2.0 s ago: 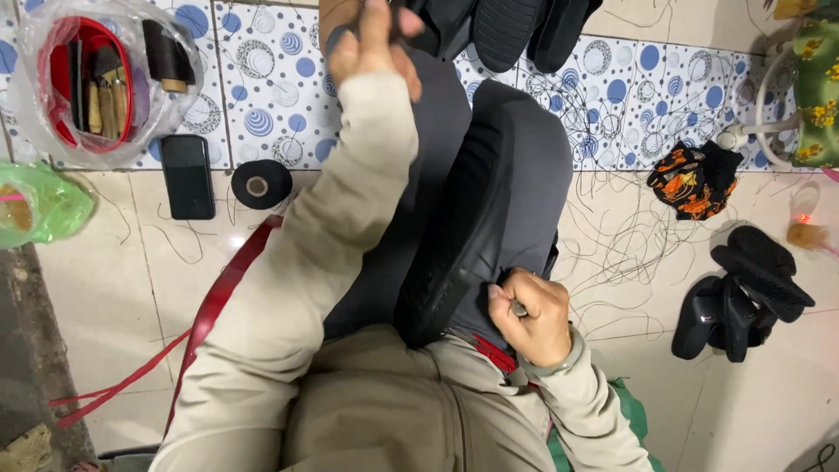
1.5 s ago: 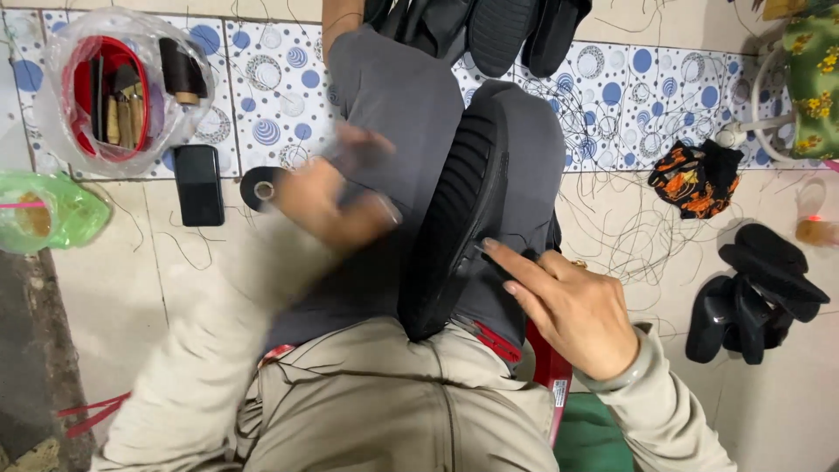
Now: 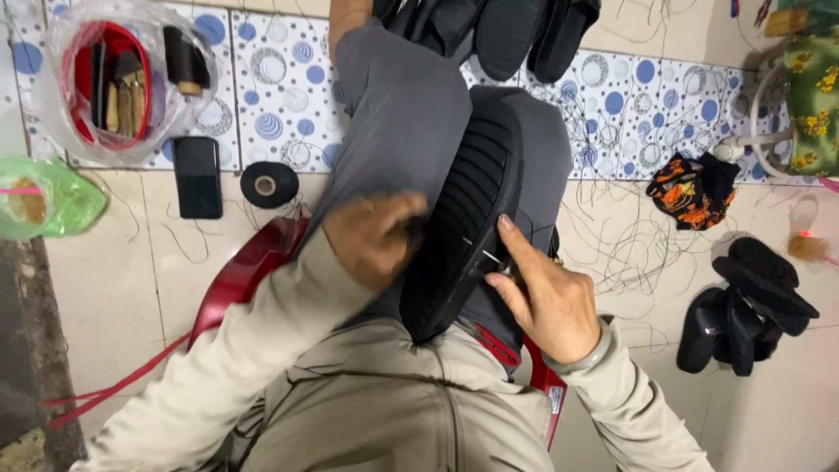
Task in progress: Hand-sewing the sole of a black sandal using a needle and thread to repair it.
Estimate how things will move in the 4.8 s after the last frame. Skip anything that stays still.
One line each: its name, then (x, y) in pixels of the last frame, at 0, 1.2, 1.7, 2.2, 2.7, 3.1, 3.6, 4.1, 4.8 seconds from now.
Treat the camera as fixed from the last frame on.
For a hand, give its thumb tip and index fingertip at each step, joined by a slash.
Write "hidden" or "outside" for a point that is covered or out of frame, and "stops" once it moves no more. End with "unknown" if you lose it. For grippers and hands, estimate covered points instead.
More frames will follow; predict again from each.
black sandal: (464, 226) (482, 210) (473, 226) (475, 218) (481, 209) (474, 210) (474, 210) (477, 231) (470, 231)
sewing awl needle: (498, 264) (552, 281) (548, 271) (702, 334) (548, 288) (536, 295) (525, 268) (507, 263) (504, 254)
black sewing thread: (439, 233) (509, 263) (509, 265) (561, 280) (510, 267) (495, 260) (481, 248) hidden hidden
left hand: (419, 226)/(401, 243) (486, 283)/(468, 207) (403, 255)/(389, 193) (472, 315)/(463, 227) (465, 269)/(476, 267) (489, 17)/(520, 34) outside (445, 266)/(456, 174) (468, 290)/(494, 180)
right hand: (489, 277)/(497, 222) (569, 296)/(550, 251) (525, 276)/(528, 272) (664, 328)/(679, 314) (570, 300)/(572, 263) (503, 293)/(511, 304) (504, 254)/(506, 270) (527, 287)/(509, 250) (514, 277)/(500, 242)

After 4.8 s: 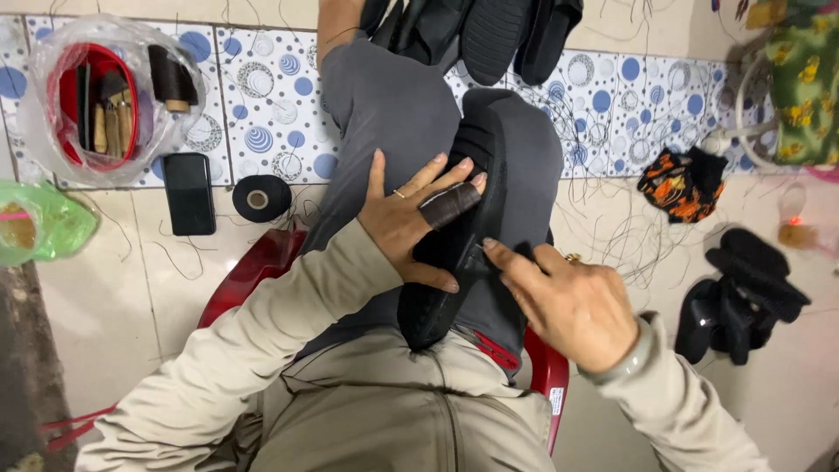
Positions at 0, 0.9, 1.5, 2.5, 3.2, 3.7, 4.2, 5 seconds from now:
black sandal: (458, 236) (453, 224) (464, 214) (456, 219) (474, 215) (474, 215) (462, 226) (455, 229)
sewing awl needle: (493, 257) (494, 260) (561, 319) (474, 282) (583, 288) (540, 269) (501, 246) (487, 245)
black sewing thread: hidden (444, 237) (508, 271) (464, 276) (498, 270) (489, 248) hidden hidden
left hand: (458, 295)/(479, 184) (428, 262)/(445, 253) (474, 281)/(455, 234) (459, 318)/(425, 269) (459, 243)/(482, 236) outside/(445, 7) (462, 289)/(472, 175) (464, 285)/(475, 175)
right hand: (504, 279)/(489, 245) (492, 273)/(497, 224) (573, 323)/(568, 317) (481, 276)/(481, 266) (603, 299)/(606, 249) (513, 255)/(527, 266) (518, 277)/(501, 238) (514, 272)/(494, 228)

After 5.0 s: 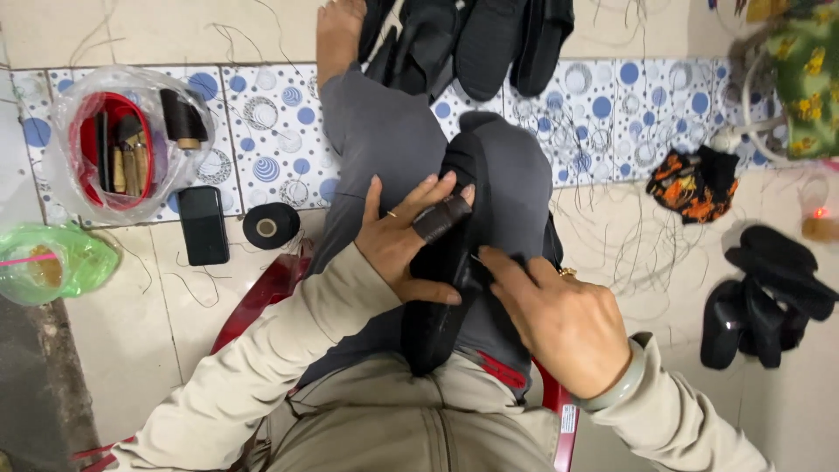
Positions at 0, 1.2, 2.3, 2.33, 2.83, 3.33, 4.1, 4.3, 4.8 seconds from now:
black sandal: (448, 252) (457, 257) (455, 255) (455, 254) (464, 233) (472, 231) (457, 258) (455, 248) (455, 248)
sewing awl needle: (482, 265) (477, 248) (487, 270) (487, 269) (561, 312) (524, 272) (781, 327) (522, 321) (536, 298)
black sewing thread: hidden hidden (454, 246) (456, 245) (513, 281) (497, 266) (541, 299) (484, 315) (484, 285)
left hand: (462, 306)/(467, 197) (455, 301)/(461, 198) (436, 260)/(441, 233) (440, 262)/(448, 228) (457, 276)/(446, 256) (507, 303)/(462, 233) (448, 342)/(419, 284) (432, 356)/(440, 342) (393, 40)/(406, 63)
right hand: (511, 291)/(488, 248) (500, 269)/(480, 236) (490, 284)/(494, 233) (490, 283)/(494, 233) (579, 339)/(561, 324) (509, 280)/(504, 268) (729, 308)/(747, 282) (511, 327)/(507, 300) (510, 287)/(526, 295)

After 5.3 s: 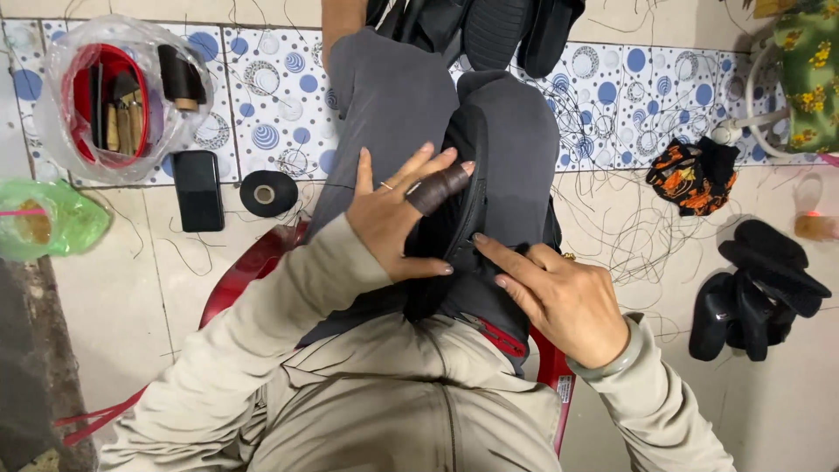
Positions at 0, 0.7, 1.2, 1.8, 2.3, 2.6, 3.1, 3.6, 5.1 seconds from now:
sewing awl needle: (488, 252) (500, 256) (492, 258) (489, 253) (553, 309) (523, 266) (803, 279) (530, 267) (489, 236)
black sewing thread: hidden hidden hidden (454, 238) (503, 271) (487, 244) (522, 272) (495, 238) hidden
left hand: (456, 270)/(465, 169) (458, 271)/(479, 175) (448, 270)/(467, 183) (438, 254)/(444, 218) (445, 258)/(441, 223) (440, 297)/(435, 227) (422, 296)/(378, 290) outside/(472, 12) (470, 270)/(477, 160)
right hand: (501, 277)/(486, 240) (510, 272)/(484, 236) (481, 274)/(495, 240) (482, 263)/(480, 221) (553, 305)/(558, 315) (497, 263)/(496, 256) (784, 278)/(789, 274) (509, 251)/(529, 277) (480, 256)/(482, 232)

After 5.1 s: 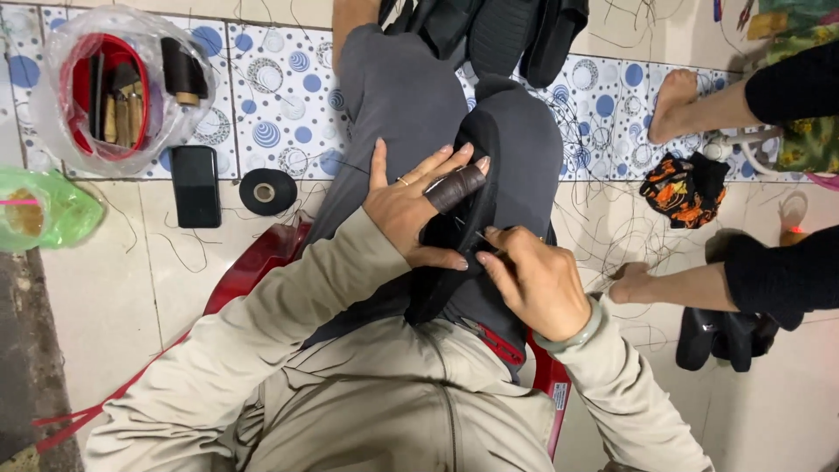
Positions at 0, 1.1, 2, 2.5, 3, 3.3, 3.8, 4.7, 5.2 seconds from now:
sewing awl needle: (492, 244) (581, 297) (529, 283) (507, 269) (735, 289) (545, 269) (524, 253) (497, 237) (504, 244)
black sewing thread: hidden (521, 259) (490, 267) (480, 253) (519, 264) (496, 242) (375, 168) (424, 210) (460, 241)
left hand: (472, 277)/(483, 169) (461, 257)/(443, 218) (454, 280)/(448, 221) (457, 280)/(448, 215) (447, 282)/(464, 275) (469, 32)/(492, 48) (343, 107)/(303, 75) (471, 259)/(486, 157) (446, 288)/(448, 273)
right hand: (482, 263)/(485, 240) (578, 317)/(573, 279) (488, 288)/(489, 289) (489, 261)/(489, 257) (687, 278)/(699, 247) (512, 258)/(532, 272) (543, 269)/(533, 238) (500, 248)/(497, 231) (498, 256)/(497, 214)

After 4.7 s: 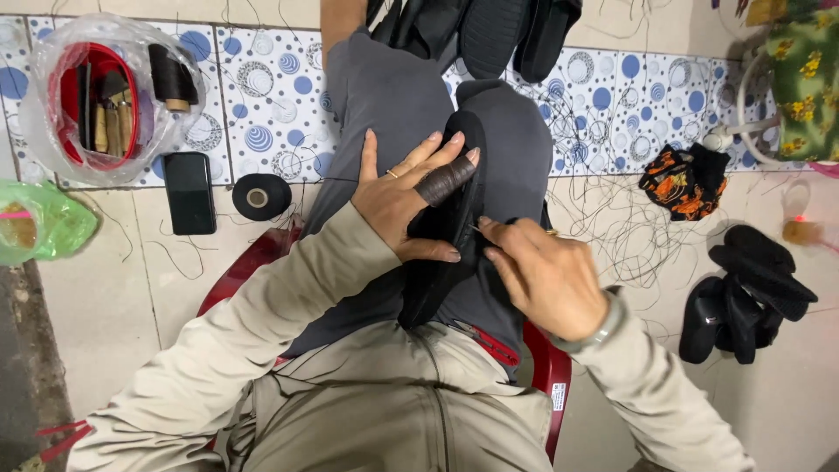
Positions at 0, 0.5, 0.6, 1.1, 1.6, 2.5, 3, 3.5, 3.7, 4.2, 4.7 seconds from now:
black sandal: (447, 220) (454, 209) (455, 205) (455, 216) (457, 215) (451, 218) (451, 218) (450, 218) (452, 221) (446, 220) (453, 216)
sewing awl needle: (488, 236) (494, 244) (491, 243) (510, 253) (533, 250) (694, 302) (519, 246) (497, 228) (498, 228) (485, 223) (500, 230)
black sewing thread: (412, 211) (448, 243) (455, 261) (475, 237) (492, 236) (528, 243) (400, 214) hidden hidden hidden (448, 210)
left hand: (461, 260)/(473, 154) (435, 291)/(438, 275) (448, 337)/(457, 327) (435, 246)/(436, 194) (448, 289)/(433, 218) outside (356, 158)/(338, 109) (464, 259)/(470, 155) (466, 260)/(470, 153) (466, 258)/(474, 153) (431, 242)/(403, 244)
right hand: (491, 248)/(488, 230) (488, 256)/(486, 213) (490, 257)/(486, 215) (534, 271)/(505, 227) (500, 253)/(507, 248) (672, 276)/(671, 291) (544, 269)/(530, 231) (520, 255)/(496, 219) (529, 250)/(498, 215) (493, 242)/(494, 216) (493, 242)/(493, 199)

